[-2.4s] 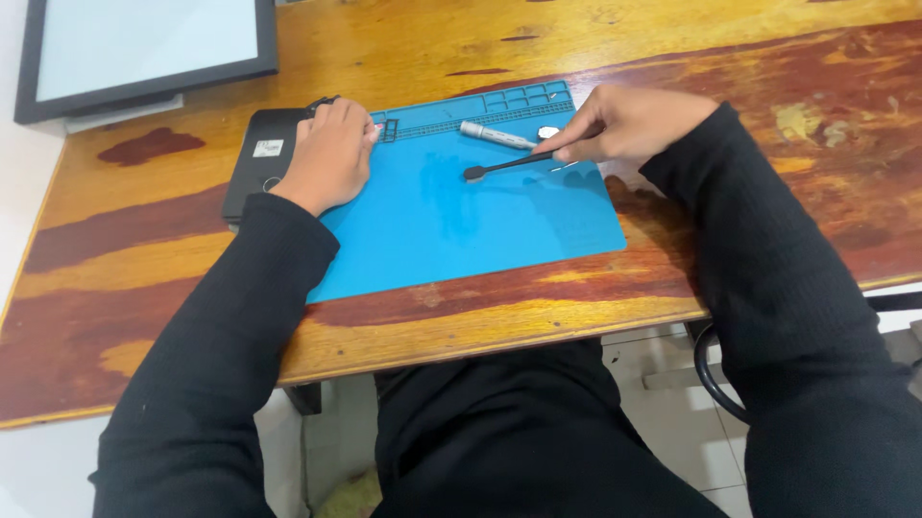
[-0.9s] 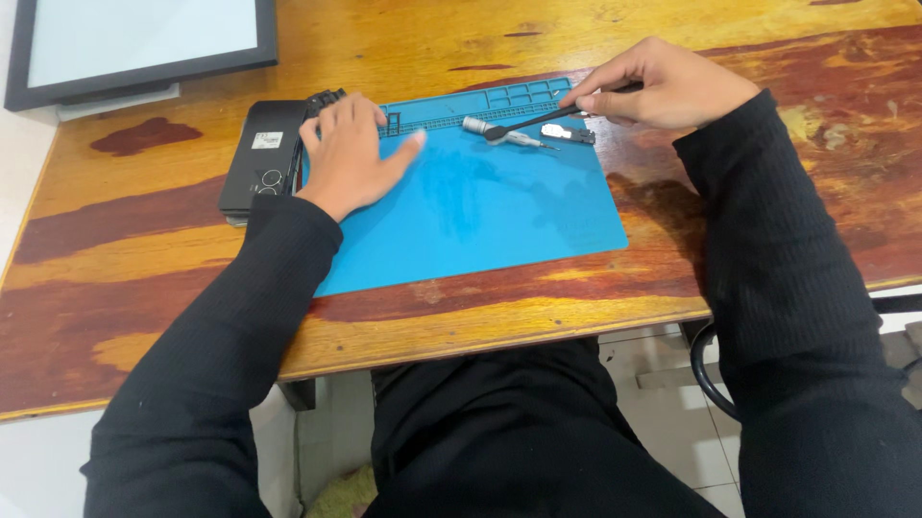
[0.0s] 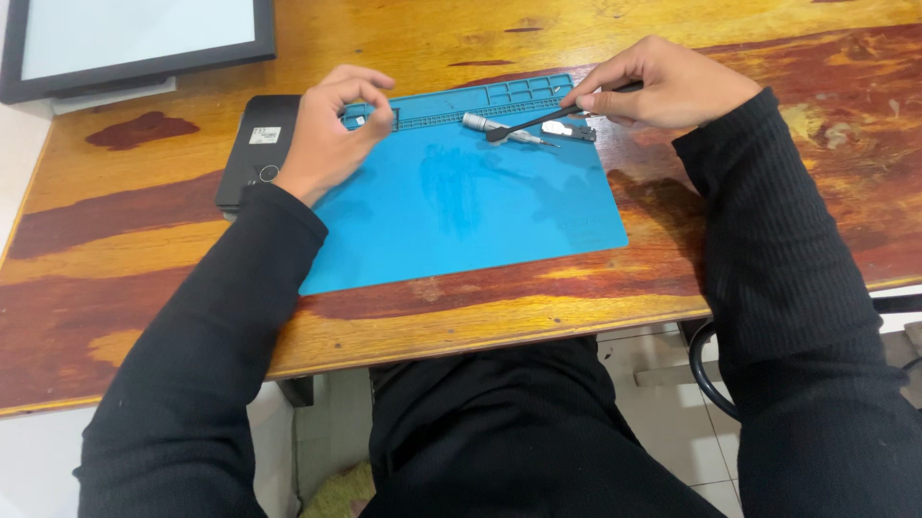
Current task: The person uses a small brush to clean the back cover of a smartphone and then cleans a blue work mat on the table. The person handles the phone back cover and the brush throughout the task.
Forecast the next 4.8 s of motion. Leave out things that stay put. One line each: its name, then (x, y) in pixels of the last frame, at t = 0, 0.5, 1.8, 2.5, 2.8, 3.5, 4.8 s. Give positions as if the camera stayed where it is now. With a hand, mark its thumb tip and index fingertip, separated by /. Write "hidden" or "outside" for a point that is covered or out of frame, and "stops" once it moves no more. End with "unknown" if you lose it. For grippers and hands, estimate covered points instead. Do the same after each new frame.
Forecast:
small black brush: (545, 118) (543, 121) (477, 155) (587, 66) (552, 75) (547, 81) (571, 90)
left hand: (404, 118)/(386, 123) (311, 164)/(395, 118) (376, 133)/(370, 102) (380, 134)/(370, 101) (380, 134)/(372, 101) (381, 134)/(372, 100) (383, 134)/(377, 107)
right hand: (584, 105)/(567, 100) (581, 108)/(568, 103) (499, 156)/(501, 154) (616, 66)/(616, 62) (583, 76)/(585, 77) (566, 77)/(591, 81) (596, 90)/(617, 84)

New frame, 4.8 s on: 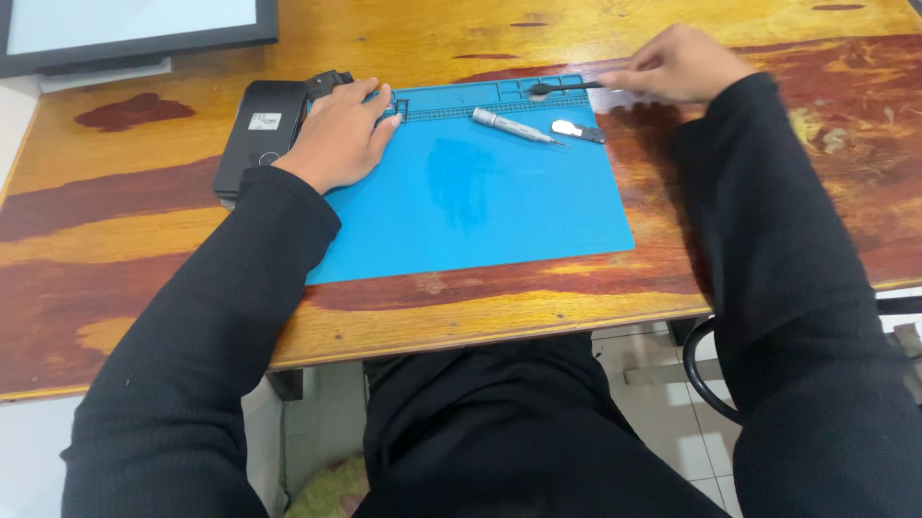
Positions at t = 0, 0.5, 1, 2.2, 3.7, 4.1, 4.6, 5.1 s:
small black brush: (582, 86) (568, 85) (563, 59) (583, 64) (609, 75) (615, 76) (577, 85) (533, 83)
right hand: (607, 87)/(627, 83) (588, 85)/(608, 84) (580, 87)/(600, 85) (618, 85)/(625, 78) (632, 75)/(673, 96) (637, 74)/(670, 92) (600, 80)/(631, 98) (556, 79)/(588, 94)

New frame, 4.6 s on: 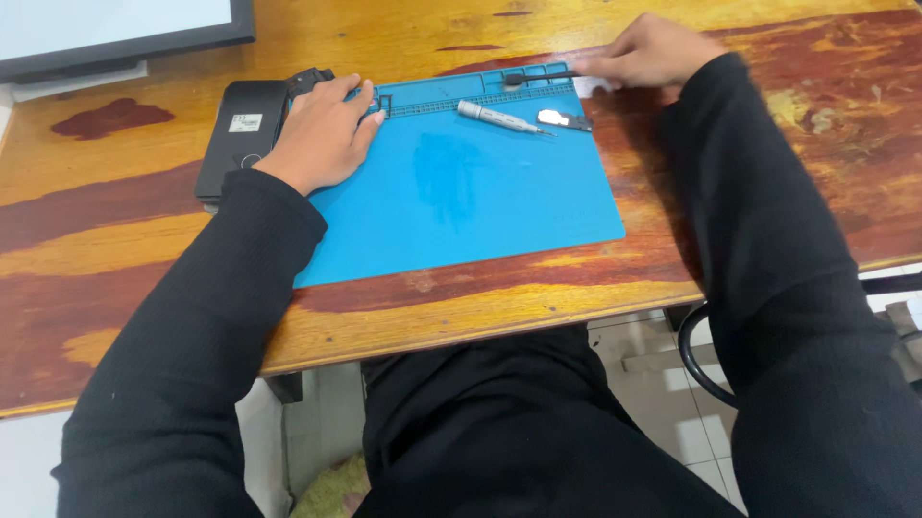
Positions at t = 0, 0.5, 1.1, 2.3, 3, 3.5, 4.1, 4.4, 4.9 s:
small black brush: (559, 75) (514, 75) (512, 87) (548, 78) (601, 74) (586, 73) (633, 54) (623, 58) outside
right hand: (582, 69)/(614, 87) (537, 70)/(571, 84) (541, 79)/(572, 89) (579, 66)/(608, 85) (626, 68)/(666, 83) (607, 67)/(638, 87) (658, 45)/(695, 45) (652, 44)/(689, 39) outside/(676, 21)

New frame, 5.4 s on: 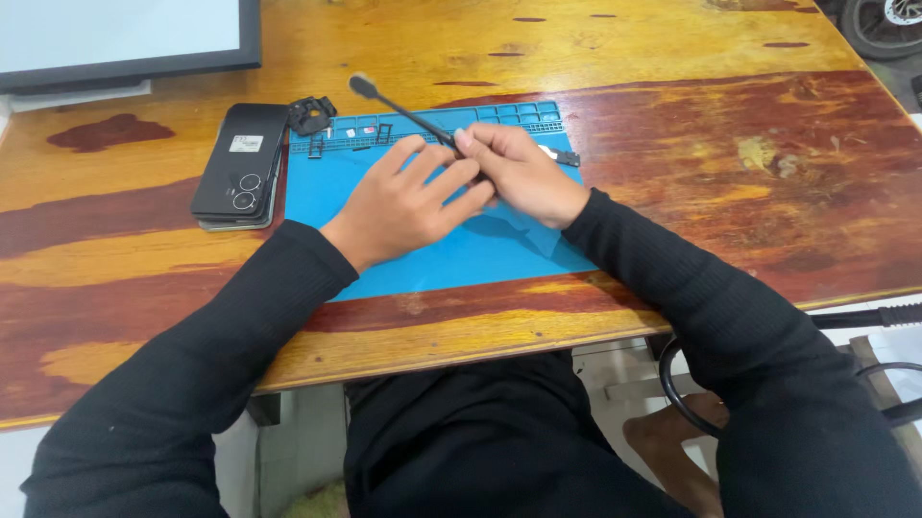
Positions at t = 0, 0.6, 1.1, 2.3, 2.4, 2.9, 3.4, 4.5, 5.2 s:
small black brush: (408, 114) (433, 140) (496, 75) (523, 120) (533, 118) (537, 110) (511, 118) (561, 102) (517, 106)
silver precision screwdriver: (491, 149) (491, 149) (491, 149) (474, 171) (471, 160) (471, 160) (471, 160) (462, 197) (467, 192)
left hand: (480, 200)/(474, 183) (462, 218)/(446, 206) (453, 214)/(442, 187) (426, 188)/(424, 142) (403, 176)/(395, 130) (406, 179)/(420, 141) (408, 177)/(414, 138) (430, 194)/(439, 177) (433, 191)/(440, 178)
right hand: (462, 134)/(458, 166) (476, 124)/(488, 169) (514, 52)/(560, 86) (542, 94)/(568, 93) (552, 92)/(577, 89) (565, 79)/(588, 81) (534, 92)/(561, 98) (582, 75)/(607, 76) (540, 87)/(565, 98)

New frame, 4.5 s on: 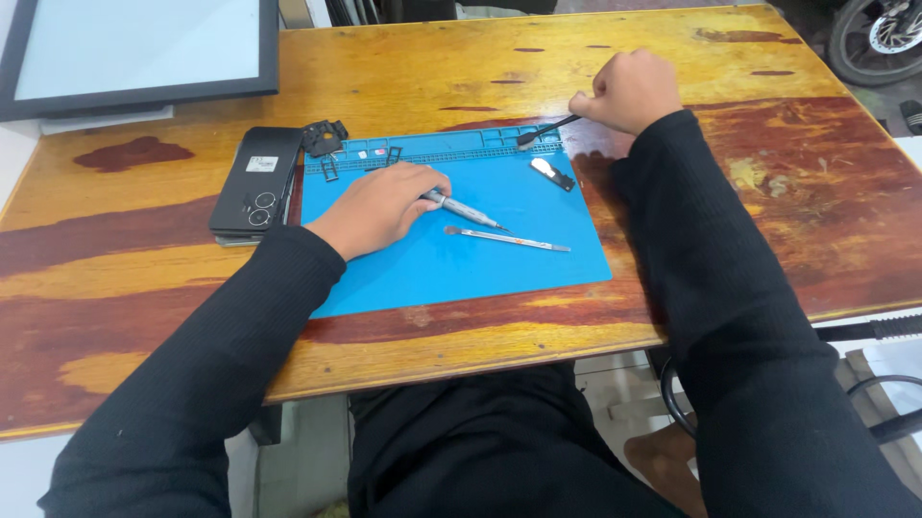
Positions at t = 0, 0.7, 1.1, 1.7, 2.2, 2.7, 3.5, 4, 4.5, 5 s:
small black brush: (558, 124) (516, 127) (573, 126) (579, 124) (503, 136) (475, 129) (509, 120) (540, 106) (524, 120) (526, 118)
right hand: (577, 99)/(601, 100) (538, 110)/(562, 120) (585, 103)/(607, 114) (594, 102)/(612, 110) (520, 114)/(541, 113) (488, 114)/(525, 129) (525, 110)/(551, 124) (546, 102)/(572, 103) (543, 109)/(574, 111) (544, 103)/(574, 100)

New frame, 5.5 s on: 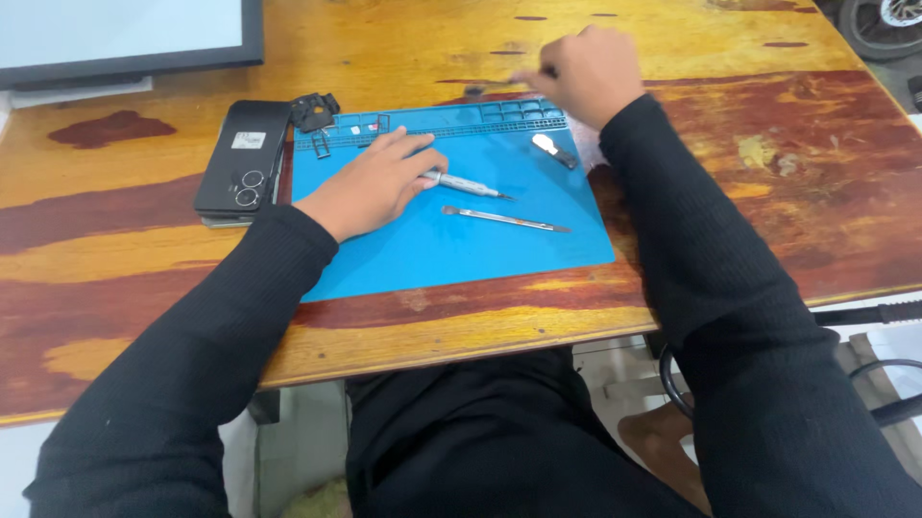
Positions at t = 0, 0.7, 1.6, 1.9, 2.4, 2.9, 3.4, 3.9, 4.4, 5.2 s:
small black brush: (507, 82) (520, 92) (511, 106) (459, 108) (430, 120) (421, 119) (442, 118) (468, 115) (468, 105) (418, 119)
right hand: (524, 80)/(563, 80) (527, 77)/(565, 79) (526, 90)/(562, 92) (472, 91)/(515, 111) (439, 110)/(473, 118) (435, 111)/(470, 114) (456, 106)/(489, 106) (480, 103)/(513, 112) (479, 96)/(512, 99) (433, 114)/(461, 116)

